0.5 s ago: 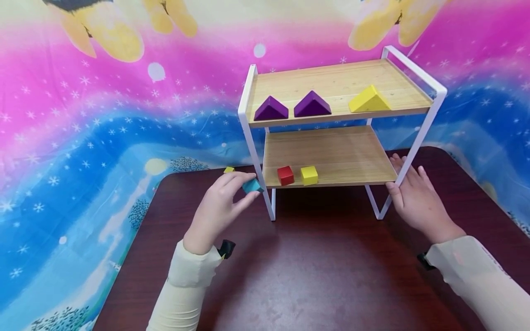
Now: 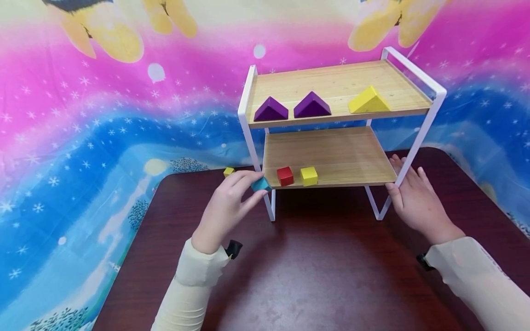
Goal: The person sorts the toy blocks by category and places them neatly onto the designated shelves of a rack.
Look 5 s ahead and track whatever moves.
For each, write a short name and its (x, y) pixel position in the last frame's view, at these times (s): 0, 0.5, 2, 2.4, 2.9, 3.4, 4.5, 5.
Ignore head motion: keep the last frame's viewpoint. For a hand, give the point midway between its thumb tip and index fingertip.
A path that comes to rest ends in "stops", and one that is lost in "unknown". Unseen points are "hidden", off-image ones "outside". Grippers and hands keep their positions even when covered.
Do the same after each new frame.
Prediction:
teal cube block: (261, 185) (269, 181) (301, 170) (312, 171) (321, 174) (328, 170) (341, 175) (342, 175)
left hand: (267, 185) (275, 181) (308, 170) (320, 173) (330, 174) (339, 170) (349, 176) (348, 175)

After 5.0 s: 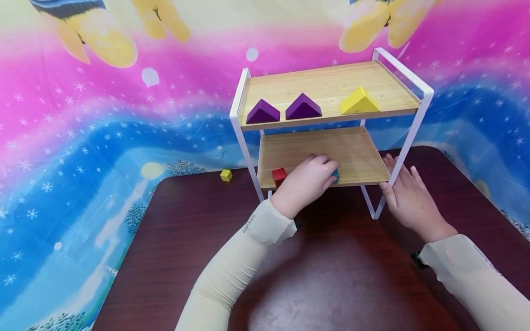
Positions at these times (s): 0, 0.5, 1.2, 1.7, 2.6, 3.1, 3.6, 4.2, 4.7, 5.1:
left hand: (341, 175) (341, 175) (323, 178) (304, 182) (276, 184) (257, 181) (242, 178) (241, 180) (239, 179) (238, 176)

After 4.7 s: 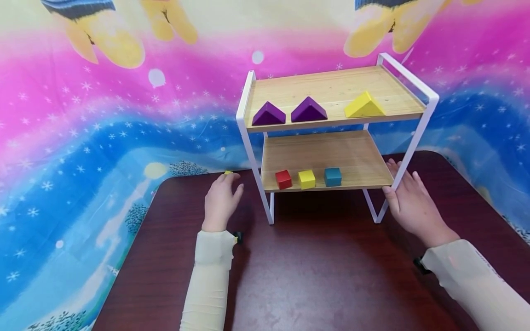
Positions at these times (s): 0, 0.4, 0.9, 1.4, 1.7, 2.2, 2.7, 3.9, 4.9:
left hand: (242, 180) (241, 177) (239, 177) (236, 177) (236, 180) (236, 179) (231, 178) (234, 175) (227, 179)

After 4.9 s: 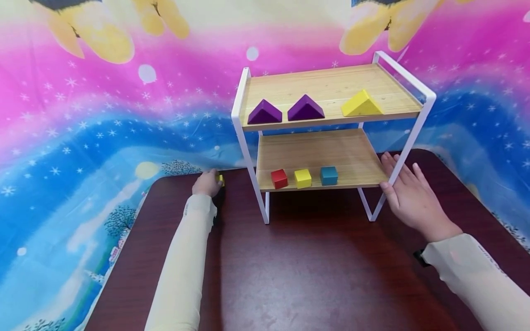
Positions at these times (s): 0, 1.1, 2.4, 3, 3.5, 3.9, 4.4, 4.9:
yellow cube block: (221, 179) (221, 181) (220, 184) (220, 183) (224, 185) (225, 186) (227, 188) (229, 191)
left hand: (221, 178) (225, 181) (226, 182) (227, 180) (232, 183) (234, 182) (236, 185) (239, 187)

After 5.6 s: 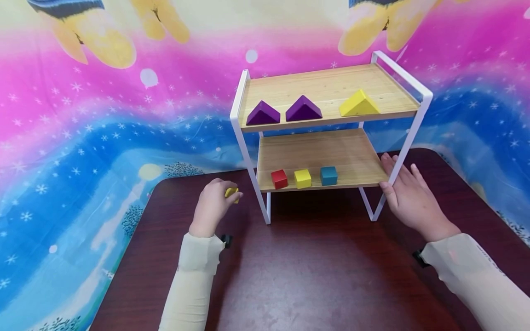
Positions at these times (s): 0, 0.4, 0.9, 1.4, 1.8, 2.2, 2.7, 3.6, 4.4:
yellow cube block: (233, 195) (235, 196) (240, 199) (245, 200) (252, 204) (263, 204) (277, 201) (293, 185) (306, 176)
left hand: (242, 191) (245, 193) (250, 197) (255, 199) (263, 203) (274, 204) (286, 199) (304, 185) (317, 177)

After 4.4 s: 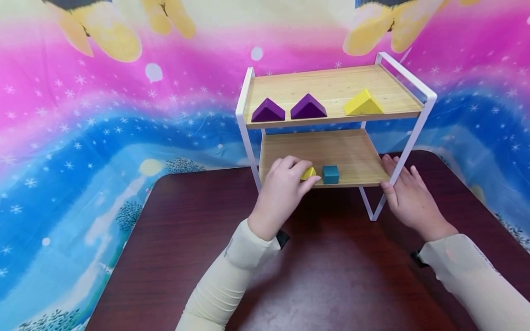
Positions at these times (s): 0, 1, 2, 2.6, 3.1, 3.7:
yellow cube block: (309, 174) (327, 168) (352, 169) (366, 170) (370, 170) hidden
left hand: (320, 175) (338, 168) (365, 170) (376, 171) (377, 170) (382, 171)

